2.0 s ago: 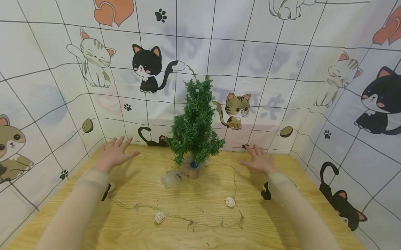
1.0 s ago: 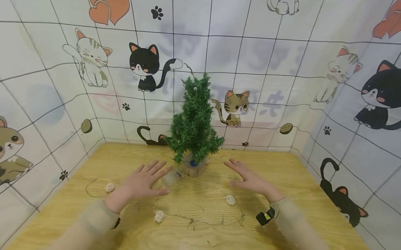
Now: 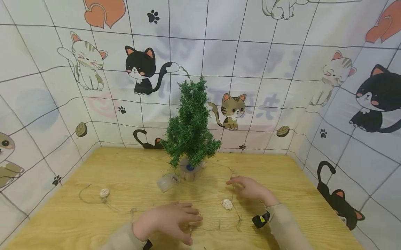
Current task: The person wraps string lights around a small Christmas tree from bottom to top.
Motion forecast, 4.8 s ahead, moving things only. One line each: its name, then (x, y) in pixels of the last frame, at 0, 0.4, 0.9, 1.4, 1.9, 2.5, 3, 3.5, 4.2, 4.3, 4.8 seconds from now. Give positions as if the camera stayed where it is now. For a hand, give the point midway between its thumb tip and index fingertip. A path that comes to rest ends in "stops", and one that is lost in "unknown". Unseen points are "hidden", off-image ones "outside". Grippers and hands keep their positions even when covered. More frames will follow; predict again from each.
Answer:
string lights with white woven balls: (207, 229) (207, 229) (209, 233) (210, 229) (212, 216) (202, 195) (200, 185) (197, 170) (195, 156) (193, 155) (181, 147)
left hand: (200, 229) (196, 236) (186, 239) (182, 237) (175, 212) (163, 189) (159, 190) (154, 183) (146, 179) (144, 178) (121, 173)
right hand: (234, 187) (236, 194) (237, 196) (238, 195) (237, 187) (234, 185) (239, 180) (251, 163) (247, 137) (246, 134) (238, 125)

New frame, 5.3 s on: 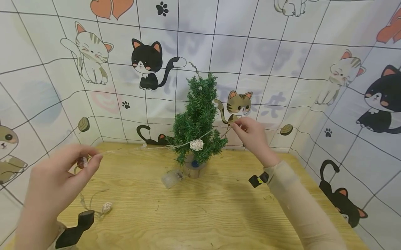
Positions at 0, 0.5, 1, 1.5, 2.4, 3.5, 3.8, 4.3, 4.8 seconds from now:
string lights with white woven balls: (174, 147) (175, 163) (162, 175) (162, 179) (153, 179) (148, 175) (149, 163) (153, 139) (178, 118)
left hand: (100, 159) (99, 155) (104, 156) (113, 157) (107, 157) (100, 147) (83, 137) (76, 89) (107, 86)
right hand: (234, 125) (210, 138) (202, 150) (124, 211) (104, 215) (186, 197) (200, 190) (214, 176) (243, 145)

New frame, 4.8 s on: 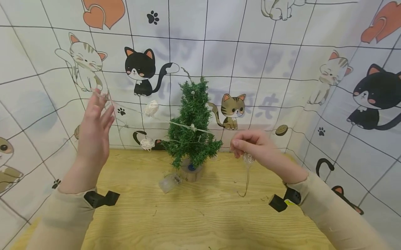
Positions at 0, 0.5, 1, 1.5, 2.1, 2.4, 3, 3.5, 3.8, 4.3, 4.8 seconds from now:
string lights with white woven balls: (169, 123) (174, 121) (168, 102) (166, 76) (171, 77) (177, 78) (176, 81) (207, 105) (211, 102) (215, 110) (240, 114)
left hand: (100, 94) (125, 107) (136, 104) (134, 98) (140, 95) (144, 94) (143, 94) (163, 103) (173, 108) (180, 113) (168, 105)
right hand: (234, 147) (235, 140) (239, 78) (214, 37) (213, 47) (218, 47) (212, 60) (237, 74) (253, 82) (276, 88) (289, 88)

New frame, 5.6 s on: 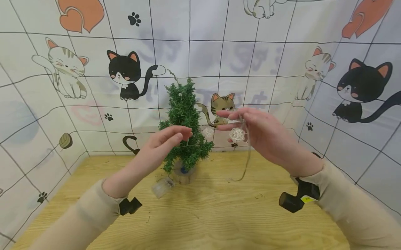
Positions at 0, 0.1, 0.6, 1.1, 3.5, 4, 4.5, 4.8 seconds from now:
string lights with white woven balls: (209, 132) (205, 135) (199, 145) (197, 150) (181, 114) (174, 124) stops
left hand: (189, 134) (198, 142) (205, 186) (181, 219) unknown
right hand: (238, 118) (228, 129) (201, 165) (191, 173) (189, 107) (180, 117) (201, 105) (162, 90)

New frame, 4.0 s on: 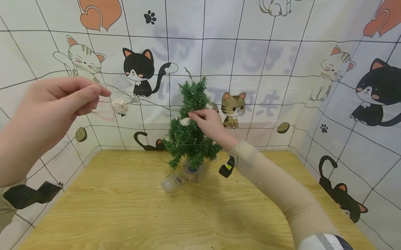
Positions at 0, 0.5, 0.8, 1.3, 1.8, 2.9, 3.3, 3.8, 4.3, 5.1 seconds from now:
right hand: (192, 115) (213, 103) (176, 87) (122, 98) (137, 80) (187, 57) (204, 58) (224, 63) (231, 99) (210, 125)

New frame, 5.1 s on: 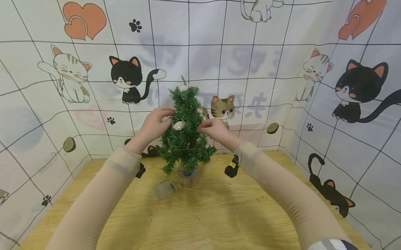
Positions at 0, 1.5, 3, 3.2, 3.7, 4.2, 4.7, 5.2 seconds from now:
left hand: (176, 115) (175, 108) (173, 96) (170, 96) (174, 96) (173, 100) (167, 131) (185, 160)
right hand: (200, 129) (198, 131) (232, 87) (237, 72) (239, 105) (203, 138) (191, 145) (190, 149)

